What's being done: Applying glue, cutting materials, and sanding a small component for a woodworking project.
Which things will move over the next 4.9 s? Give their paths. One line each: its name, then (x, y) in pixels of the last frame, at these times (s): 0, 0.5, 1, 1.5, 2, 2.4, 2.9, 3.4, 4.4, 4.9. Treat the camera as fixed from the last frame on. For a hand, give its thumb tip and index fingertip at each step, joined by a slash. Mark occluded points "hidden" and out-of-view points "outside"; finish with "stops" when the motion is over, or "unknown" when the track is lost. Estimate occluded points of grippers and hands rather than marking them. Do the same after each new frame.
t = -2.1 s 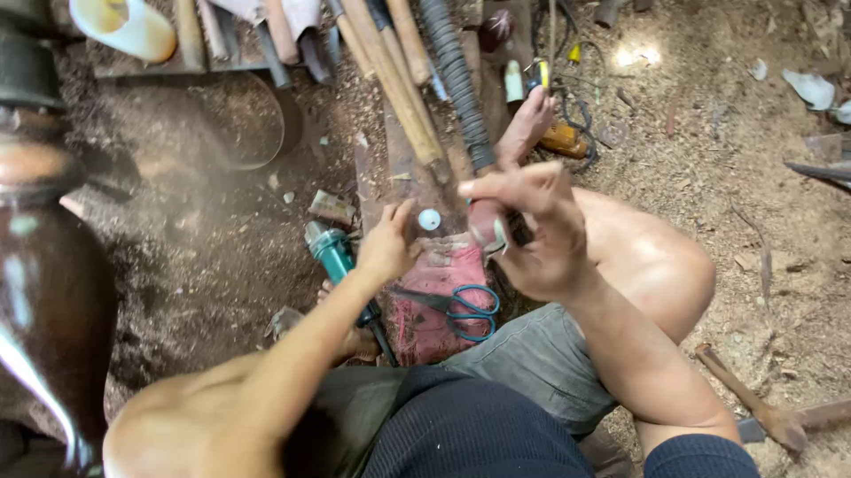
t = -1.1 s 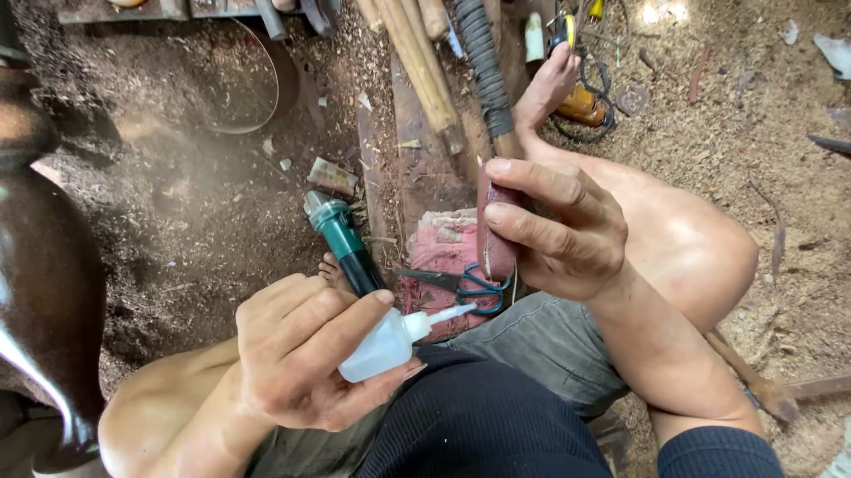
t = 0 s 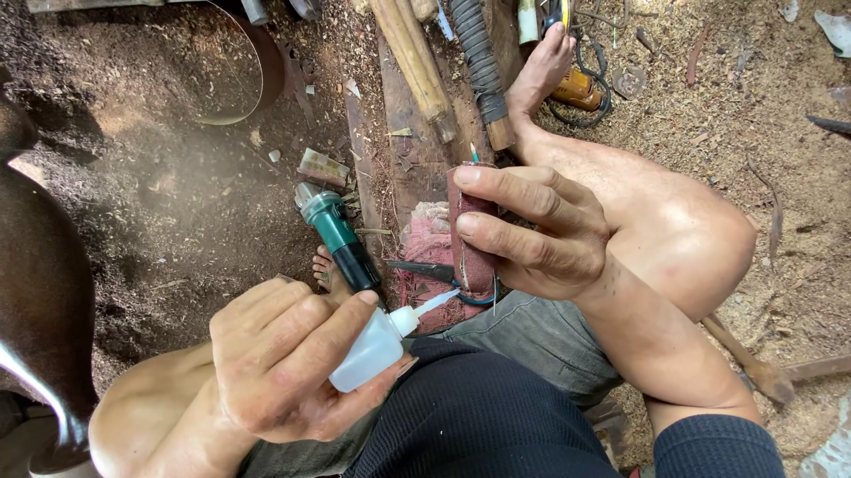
small white plastic glue bottle: (368, 349) (351, 372) (359, 364) (331, 372) (428, 177) (432, 182) (448, 190) stops
reddish-brown sandpaper roll: (472, 234) (469, 235) (461, 238) (469, 237) (514, 226) (501, 223) (494, 276) (483, 306) (458, 310) (474, 327)
left hand: (398, 352)/(371, 292) (381, 369)/(350, 312) (385, 356)/(358, 303) (375, 366)/(338, 306) (438, 187)/(435, 159) (432, 193)/(431, 166) (484, 338)/(471, 234) (474, 336)/(475, 273) (436, 334)/(443, 278) (462, 351)/(462, 288)
right hand: (457, 237)/(465, 223) (450, 250)/(467, 224) (449, 254)/(455, 233) (443, 254)/(468, 225) (496, 266)/(497, 201) (492, 276)/(488, 198) (463, 308)/(482, 241) (462, 299)/(489, 263) (459, 329)/(469, 265) (491, 359)/(471, 279)

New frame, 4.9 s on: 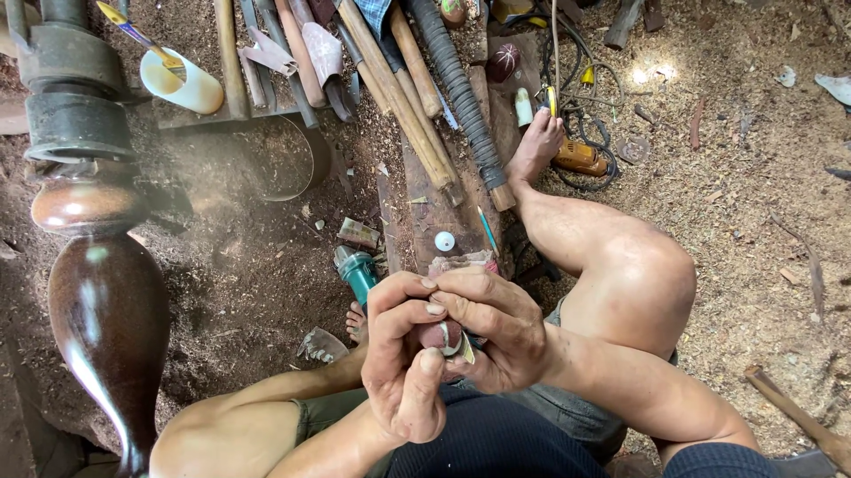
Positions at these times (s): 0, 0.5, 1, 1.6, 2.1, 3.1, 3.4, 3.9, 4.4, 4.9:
reddish-brown sandpaper roll: (440, 336) (468, 351) (463, 348) (451, 349) (455, 338) (464, 353) (448, 339) (432, 329) (384, 383) (360, 397)
left hand: (429, 355)/(432, 307) (463, 371)/(462, 324) (462, 369)/(457, 325) (440, 364)/(451, 323) (460, 379)/(450, 302) (457, 389)/(456, 329) (434, 369)/(444, 297) (427, 343)/(415, 308) (394, 385)/(369, 349) (369, 403)/(356, 360)
right hand: (453, 362)/(437, 298) (480, 373)/(467, 314) (479, 370)/(459, 318) (454, 376)/(455, 316) (470, 370)/(461, 312) (477, 380)/(463, 315) (468, 394)/(456, 308) (455, 366)/(410, 304) (475, 331)/(493, 323) (437, 294)/(440, 277)

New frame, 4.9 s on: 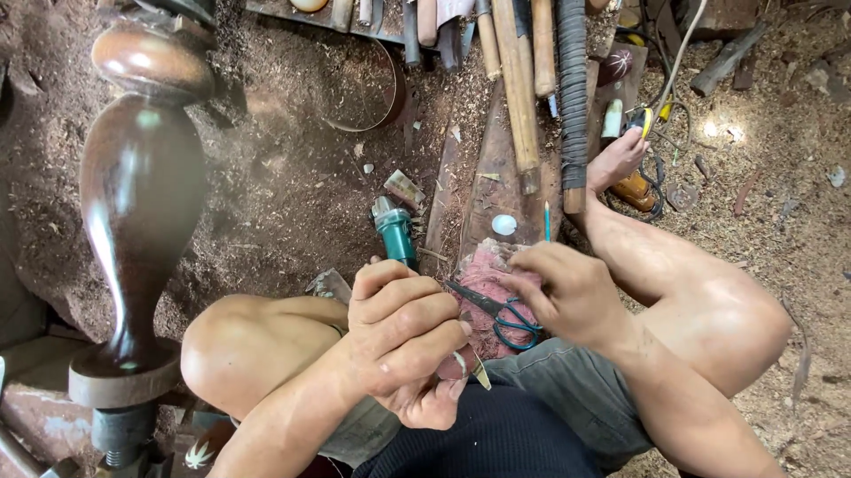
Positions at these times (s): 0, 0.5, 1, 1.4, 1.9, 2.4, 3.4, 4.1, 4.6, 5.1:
small white plastic glue bottle: (504, 224) (504, 224) (516, 219) (603, 314) (592, 319) (594, 320) (644, 170) (606, 163) (615, 159) (628, 150)
reddish-brown sandpaper roll: (456, 364) (450, 352) (464, 307) (461, 325) (473, 326) (474, 326) (458, 225) (464, 217) (478, 213) (476, 210)
left hand: (458, 372)/(466, 325) (455, 373)/(460, 313) (452, 331)/(463, 284) (445, 348)/(471, 295) (451, 349)/(482, 299) (448, 346)/(482, 298) (461, 241)/(461, 204) (454, 231)/(470, 211) (476, 224)/(480, 215) (498, 220)/(508, 196)
right hand: (507, 280)/(514, 264) (517, 257)/(506, 220) (504, 234)/(509, 209) (615, 362)/(599, 289) (595, 369)/(587, 299) (592, 369)/(588, 300) (617, 199)/(653, 166) (550, 183)/(580, 146) (553, 182)/(583, 141) (551, 180)/(588, 139)

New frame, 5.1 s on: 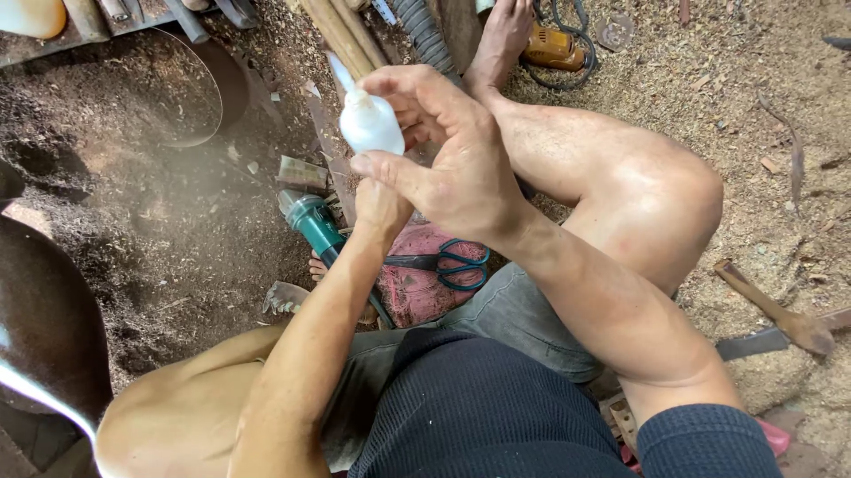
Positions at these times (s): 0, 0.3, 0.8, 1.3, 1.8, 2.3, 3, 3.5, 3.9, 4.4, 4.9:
small white plastic glue bottle: (371, 125) (368, 133) (408, 162) (390, 220) stops
reddish-brown sandpaper roll: (378, 175) (374, 174) (367, 174) (313, 325) (344, 406) (339, 412) (338, 424) (291, 465) outside outside (234, 472)
scissors with teal handles: (436, 263) (436, 263) (436, 263) (436, 263) (436, 263) (436, 263) (436, 263) (436, 263) (455, 259) (444, 295) (371, 397)
left hand: (409, 172)/(404, 142) (417, 172)/(407, 133) (369, 191)/(370, 165) (338, 352)/(310, 309) (347, 410)/(361, 350) (358, 462)/(357, 384) (354, 466)/(362, 384) outside/(307, 424) outside/(263, 447) outside/(223, 422) outside/(213, 413)
right hand: (360, 165)/(370, 95) (357, 164)/(364, 88) (401, 161)/(399, 132) (418, 187)/(395, 150) outside/(281, 415) outside/(349, 413) (359, 425)/(375, 409) (434, 302)/(431, 284) (485, 269)/(468, 246) (466, 339)/(420, 269) outside/(319, 356)

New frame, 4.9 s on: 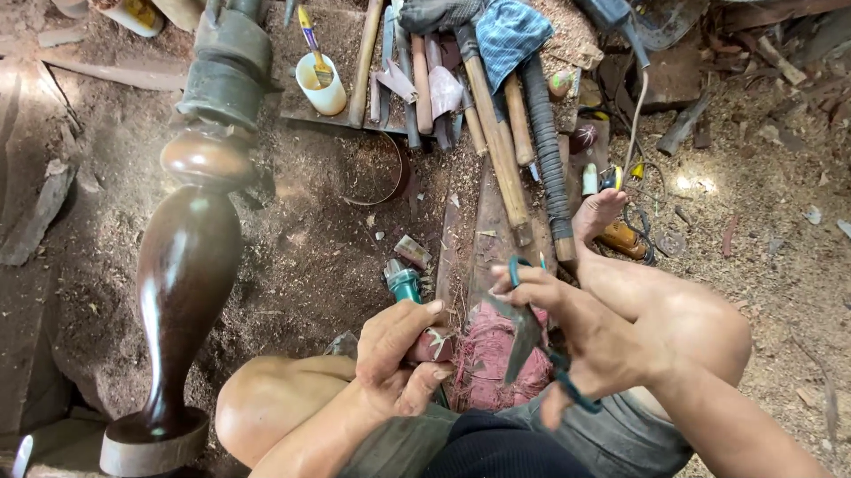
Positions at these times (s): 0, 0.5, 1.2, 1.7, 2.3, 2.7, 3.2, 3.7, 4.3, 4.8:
reddish-brown sandpaper roll: (429, 345) (450, 352) (444, 349) (439, 345) (439, 364) (438, 354) (451, 339) (447, 336) (442, 347) (442, 349)
scissors with teal handles: (535, 332) (511, 284) (497, 285) (564, 260) (594, 237) (550, 259) (508, 285) (521, 274) (504, 281) (505, 293)
left hand: (446, 369)/(435, 301) (464, 367)/(453, 312) (455, 350)/(449, 310) (446, 366)/(446, 314) (441, 387)/(453, 347) (444, 374)/(458, 336) (461, 357)/(452, 303) (448, 342)/(448, 295) (455, 362)/(449, 308) (464, 363)/(455, 311)
right hand: (549, 431)/(509, 294) (490, 424)/(495, 301) (479, 399)/(497, 309) (519, 376)/(538, 288) (582, 335)/(592, 249) (555, 374)/(556, 269) (486, 389)/(498, 292) (493, 386)/(503, 290) (488, 404)/(496, 301) (491, 400)/(508, 313)

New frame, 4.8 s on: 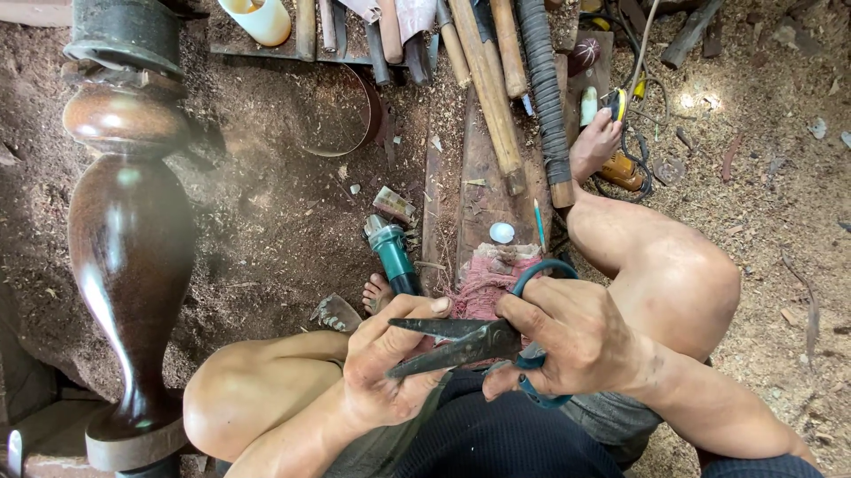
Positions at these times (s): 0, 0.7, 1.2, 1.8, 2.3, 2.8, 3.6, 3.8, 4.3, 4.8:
reddish-brown sandpaper roll: (425, 345) (422, 350) (418, 361) (414, 334) (406, 331) (455, 306) (454, 294) (426, 298) (397, 318) (409, 312)
scissors with teal handles: (499, 340) (523, 277) (501, 290) (559, 300) (549, 338) (538, 313) (530, 307) (535, 301) (556, 336) (531, 325)
left hand: (451, 357)/(438, 303) (416, 381)/(442, 324) (427, 385)/(437, 340) (410, 352)/(432, 297) (412, 346)/(417, 302) (461, 307)/(454, 269) (463, 305)/(454, 261) (449, 311)/(439, 272) (406, 330)/(419, 289) (408, 324)/(418, 290)
right hand: (483, 396)/(500, 300) (504, 338)/(519, 246) (493, 341)/(499, 270) (583, 351)/(540, 291) (563, 407)/(535, 318) (486, 318)/(515, 281) (484, 301)/(514, 283) (514, 359)/(512, 275) (578, 386)/(540, 326) (542, 388)/(526, 318)

